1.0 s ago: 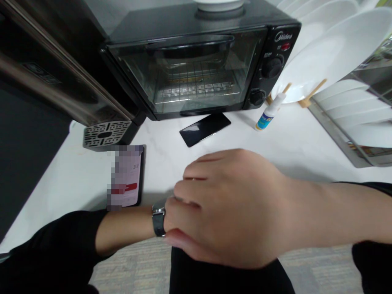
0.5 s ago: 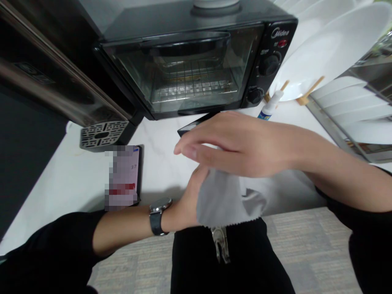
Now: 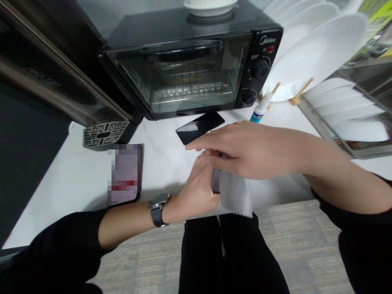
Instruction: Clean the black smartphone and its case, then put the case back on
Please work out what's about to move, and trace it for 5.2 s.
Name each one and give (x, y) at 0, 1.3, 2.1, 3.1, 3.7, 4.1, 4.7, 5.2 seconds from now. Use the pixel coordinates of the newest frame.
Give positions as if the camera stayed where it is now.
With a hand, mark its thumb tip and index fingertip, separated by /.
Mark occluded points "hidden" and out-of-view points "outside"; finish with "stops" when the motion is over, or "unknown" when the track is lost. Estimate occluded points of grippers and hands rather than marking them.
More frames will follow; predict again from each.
gray cleaning cloth: (236, 194) (212, 170) (234, 166) (220, 173) (223, 171) (208, 175) (204, 178) (206, 170)
dark phone case: hidden (233, 164) (214, 172) (207, 172) (210, 170) (221, 163) (221, 162) (225, 162)
right hand: (206, 156)/(194, 151) (198, 223)/(195, 183) (225, 190)/(223, 163) (214, 200)/(212, 170) (216, 191)/(217, 161) (187, 216)/(192, 176) (195, 205)/(196, 172) (183, 203)/(191, 167)

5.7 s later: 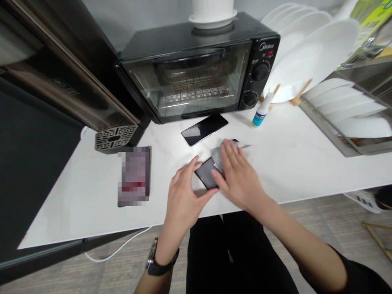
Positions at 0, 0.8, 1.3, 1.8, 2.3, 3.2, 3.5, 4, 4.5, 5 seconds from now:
gray cleaning cloth: (225, 154) (236, 142) (206, 173) (219, 157) (223, 156) (248, 159) (249, 159) (274, 156) (239, 152) (232, 162)
black smartphone: (205, 129) (205, 129) (205, 129) (205, 129) (205, 129) (205, 129) (204, 129) (212, 161) (217, 168) (221, 169)
dark phone case: (213, 169) (215, 168) (225, 159) (225, 170) (229, 169) (247, 167) stops
left hand: (209, 187)/(198, 157) (214, 188)/(197, 156) (213, 187)/(196, 154) (214, 187)/(196, 154) (213, 185)/(199, 155) (203, 147)/(193, 136) (200, 143)/(196, 130) (210, 169)/(206, 167) (225, 194)/(202, 167) (224, 197)/(204, 170)
right hand: (212, 175)/(220, 149) (218, 179)/(220, 150) (211, 198)/(207, 162) (213, 191)/(220, 152) (223, 177)/(216, 157) (269, 153)/(254, 150) (271, 150)/(256, 151) (303, 146)/(290, 160) (246, 169)/(235, 163) (235, 163)/(231, 146)

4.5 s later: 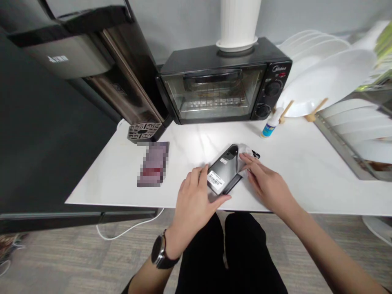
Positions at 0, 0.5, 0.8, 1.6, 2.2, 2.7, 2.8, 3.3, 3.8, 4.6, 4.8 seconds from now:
gray cleaning cloth: (244, 157) (237, 165) (247, 166) (245, 163) (246, 162) (229, 185) (248, 168) (227, 180) (221, 177) (249, 163) (251, 151)
black smartphone: (223, 169) (227, 171) (226, 171) (229, 171) (229, 172) (233, 170) (231, 171) (235, 169) (233, 167) (231, 171) (229, 172)
left hand: (227, 193)/(209, 165) (225, 196)/(211, 168) (225, 195)/(209, 170) (224, 195)/(211, 173) (225, 195)/(212, 175) (222, 193)/(211, 175) (225, 194)/(212, 174) (222, 191)/(212, 174) (216, 188)/(211, 175) (223, 194)/(213, 173) (222, 192)/(212, 172)
right hand: (249, 173)/(240, 167) (240, 166)/(239, 151) (251, 170)/(246, 160) (239, 177)/(241, 154) (237, 183)/(239, 156) (221, 212)/(222, 175) (235, 190)/(239, 159) (221, 222)/(220, 178) (205, 231)/(208, 182) (232, 191)/(236, 163) (226, 170)/(236, 148)

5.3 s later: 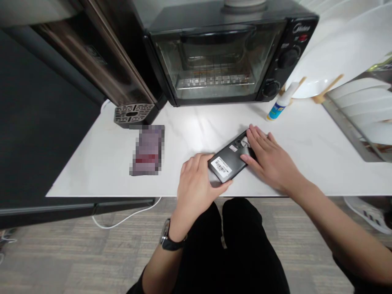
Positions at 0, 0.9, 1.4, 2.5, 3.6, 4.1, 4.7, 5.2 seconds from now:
gray cleaning cloth: (246, 142) (221, 161) (222, 152) (235, 140) (226, 155) (226, 157) (229, 156) (252, 135)
black smartphone: (232, 157) (238, 152) (238, 151) (235, 155) (239, 150) (239, 150) (239, 150) (233, 156)
left hand: (228, 180)/(215, 158) (219, 176)/(212, 163) (217, 176)/(212, 162) (218, 177)/(212, 162) (216, 175)/(212, 163) (223, 177)/(213, 164) (224, 177)/(213, 161) (226, 178)/(214, 160)
right hand: (238, 161)/(243, 133) (207, 209)/(208, 165) (207, 190)/(207, 155) (215, 168)/(218, 142) (221, 182)/(211, 157) (229, 186)/(216, 161) (229, 183)/(219, 155) (232, 176)/(222, 150)

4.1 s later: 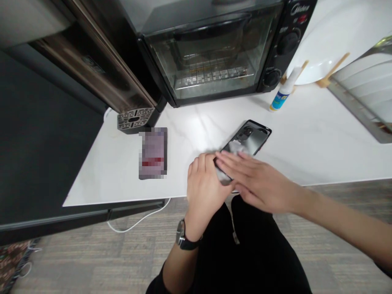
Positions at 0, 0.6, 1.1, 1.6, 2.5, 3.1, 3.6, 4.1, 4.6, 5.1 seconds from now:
gray cleaning cloth: (232, 153) (234, 151) (256, 127) (231, 152) (222, 158) (221, 157) (239, 137) (222, 156) (242, 141) (240, 148)
black smartphone: (244, 145) (244, 144) (238, 151) (242, 144) (242, 145) (242, 144) (237, 151) (243, 143) (238, 151) (241, 149)
right hand: (237, 181)/(222, 157) (237, 179)/(224, 151) (239, 171)/(227, 146) (239, 182)/(221, 155) (232, 197)/(222, 149) (228, 194)/(223, 146) (231, 177)/(227, 140) (231, 196)/(224, 147) (234, 190)/(230, 145) (237, 198)/(238, 146)

